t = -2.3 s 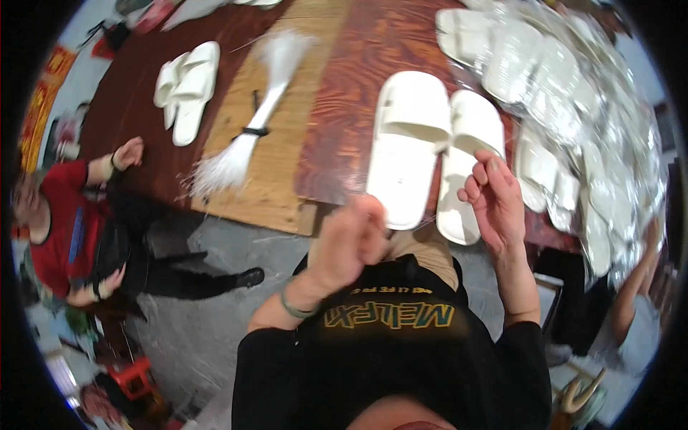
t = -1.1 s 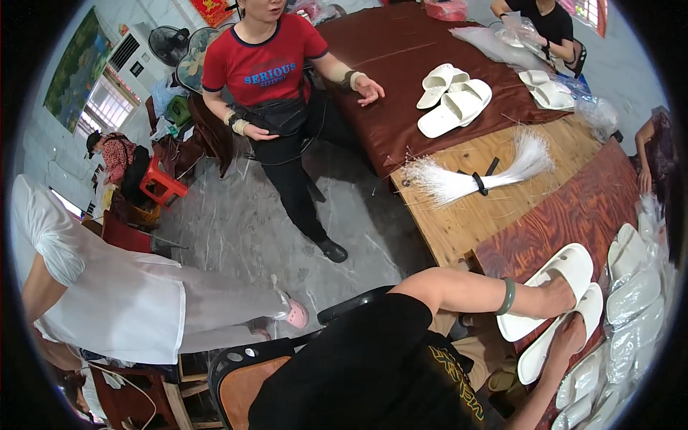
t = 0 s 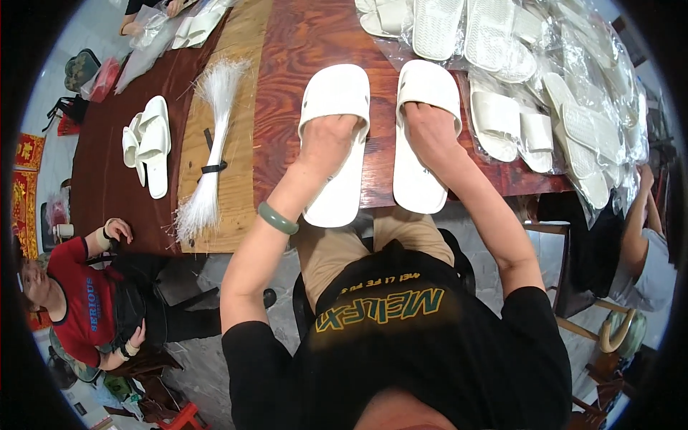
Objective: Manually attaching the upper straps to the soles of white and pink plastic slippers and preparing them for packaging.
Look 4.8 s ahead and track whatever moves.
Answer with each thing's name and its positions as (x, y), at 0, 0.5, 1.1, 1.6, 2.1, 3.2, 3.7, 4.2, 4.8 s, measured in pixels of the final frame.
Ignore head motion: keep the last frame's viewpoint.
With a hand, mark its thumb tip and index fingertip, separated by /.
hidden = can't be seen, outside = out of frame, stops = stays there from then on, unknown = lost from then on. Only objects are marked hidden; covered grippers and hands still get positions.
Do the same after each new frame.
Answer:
white slide slipper: (426, 135) (430, 134) (432, 123) (438, 128) (428, 138) (428, 138) (431, 134) (428, 135) (426, 141)
thin white plastic tie: hidden hidden (437, 120) hidden hidden (426, 120) (422, 131) stops
left hand: (353, 122)/(354, 121) (386, 157)/(393, 149) (432, 122)/(442, 127) (422, 118)/(419, 121) (421, 122)/(421, 122) (426, 117)/(422, 118) stops
right hand: (413, 117)/(411, 110) (433, 138)/(432, 130) (440, 119)/(444, 113) (451, 68)/(444, 59) (440, 85)/(433, 85) (453, 112)/(451, 99) (429, 171)/(413, 156) (419, 173)/(406, 161) (431, 165)/(421, 149)

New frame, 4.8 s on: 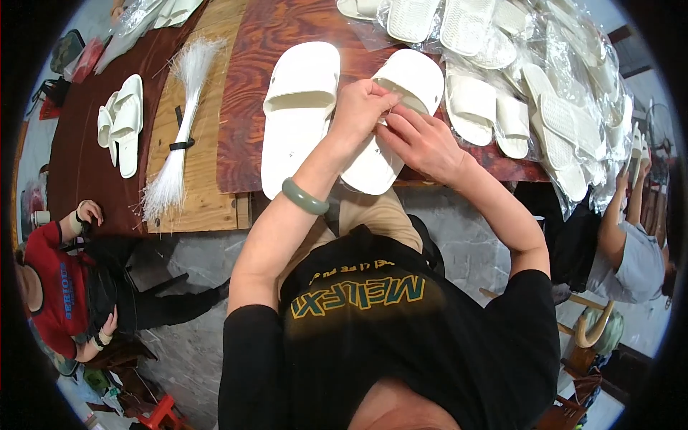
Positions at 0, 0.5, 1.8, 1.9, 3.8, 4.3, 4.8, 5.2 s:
white slide slipper: (298, 118) (298, 118) (133, 181) (117, 195) (60, 240) stops
white slide slipper: (394, 118) (396, 115) (90, 150) (93, 149) (66, 220) stops
left hand: (394, 95)/(389, 99) (411, 110)/(409, 116) (98, 216)/(102, 211) (92, 222)/(96, 218) (123, 257)/(124, 253) (163, 248)/(163, 242) (211, 224)/(210, 218) (227, 221)/(226, 216)
right hand: (398, 143)/(388, 126) (416, 91)/(424, 69) (71, 132)/(70, 134) (72, 130)/(68, 133) unknown

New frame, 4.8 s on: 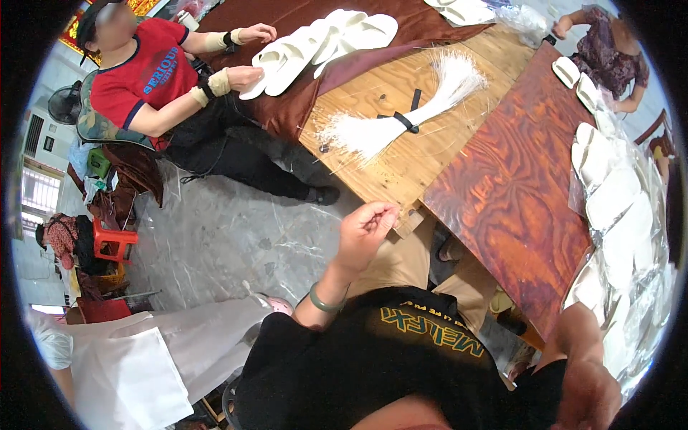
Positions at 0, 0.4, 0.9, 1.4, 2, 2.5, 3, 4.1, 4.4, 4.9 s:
left hand: (393, 213)/(394, 207) (405, 223)/(406, 219) (412, 225)/(414, 221) (418, 227)/(419, 224) (427, 230)/(428, 227) (426, 228)/(426, 225) (425, 226)/(425, 224) (417, 219)/(419, 216) (418, 220)/(419, 217) (419, 223)/(420, 222)
right hand: outside outside/(557, 424) (505, 317)/(522, 324) (509, 207)/(506, 229) (504, 209)/(502, 229) stops

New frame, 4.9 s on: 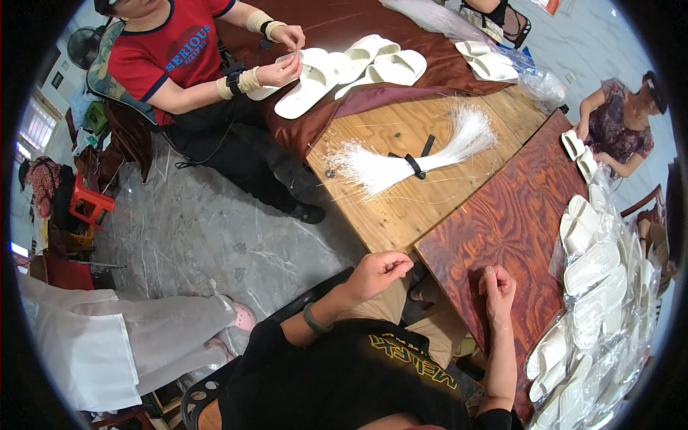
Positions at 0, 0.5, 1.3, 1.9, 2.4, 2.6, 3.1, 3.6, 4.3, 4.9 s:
white slide slipper: (273, 82) (273, 82) (273, 82) (273, 82) (273, 82) (273, 82) (273, 82) (273, 82) (279, 74) (284, 68)
left hand: (408, 266)/(409, 265) (410, 265)/(411, 264) (395, 253)/(397, 249) (336, 184)/(338, 178) (322, 160)/(317, 152) (308, 134)/(292, 121) (307, 110)/(284, 103) (306, 91)/(279, 84) (304, 68)/(293, 70) (290, 66)/(292, 56)
right hand: (488, 267)/(484, 284) (488, 266)/(484, 284) (488, 264)/(484, 281) (488, 266)/(485, 283) (488, 267)/(486, 284) (486, 267)/(484, 283) (488, 270)/(486, 287) (488, 278)/(487, 294) (486, 283)/(485, 299) (480, 279)/(483, 294)

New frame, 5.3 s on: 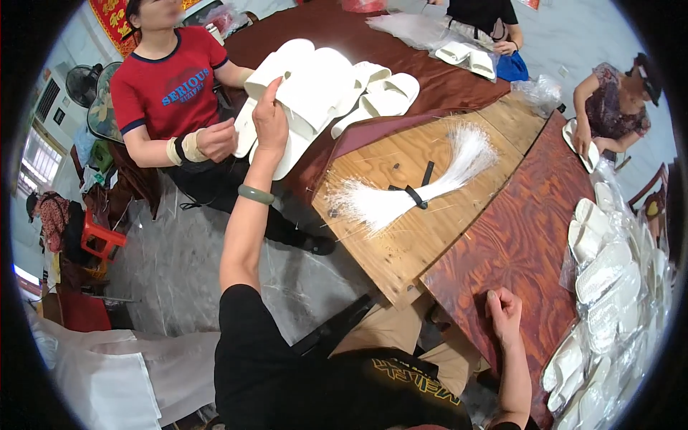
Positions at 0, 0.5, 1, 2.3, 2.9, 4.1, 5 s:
white slide slipper: (267, 91) (528, 245) (530, 293) (545, 324) (544, 320) (365, 77) (454, 150)
white slide slipper: (310, 110) (518, 254) (535, 307) (544, 316) (554, 327) hidden (446, 162)
thin white plastic tie: hidden hidden hidden (515, 280) (532, 291) hidden hidden
left hand: (274, 100)/(280, 78) (513, 217)/(535, 207) (542, 284)/(534, 280) (517, 275)/(522, 260) (487, 254)/(482, 250) (328, 61)/(325, 54) (399, 142)/(392, 134)
right hand: (489, 293)/(490, 308) (543, 280)/(568, 250) (574, 284)/(574, 275) (569, 308)/(582, 284) (578, 315)/(591, 292) (519, 340)/(531, 329) (518, 338)/(519, 333)

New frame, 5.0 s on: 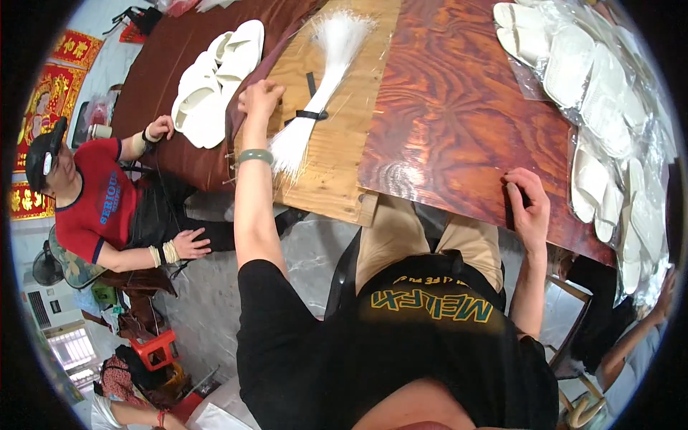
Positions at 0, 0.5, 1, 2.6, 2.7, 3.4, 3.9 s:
white slide slipper: hidden hidden hidden (524, 133) (524, 135) (550, 155) (550, 155)
thin white plastic tie: hidden hidden hidden (383, 101) (387, 100) (475, 202) (505, 218)
left hand: (273, 83)/(264, 82) (315, 93)/(320, 81) (470, 133)/(471, 128) (391, 59)/(399, 47) (398, 53)/(403, 43) (386, 114)/(382, 92) (443, 286)/(451, 271)
right hand: (514, 184)/(512, 177) (518, 217)/(524, 206) (608, 271)/(621, 267) (512, 163)/(527, 136) (516, 163)/(527, 140) (504, 231)/(502, 225) (540, 213)/(527, 209)

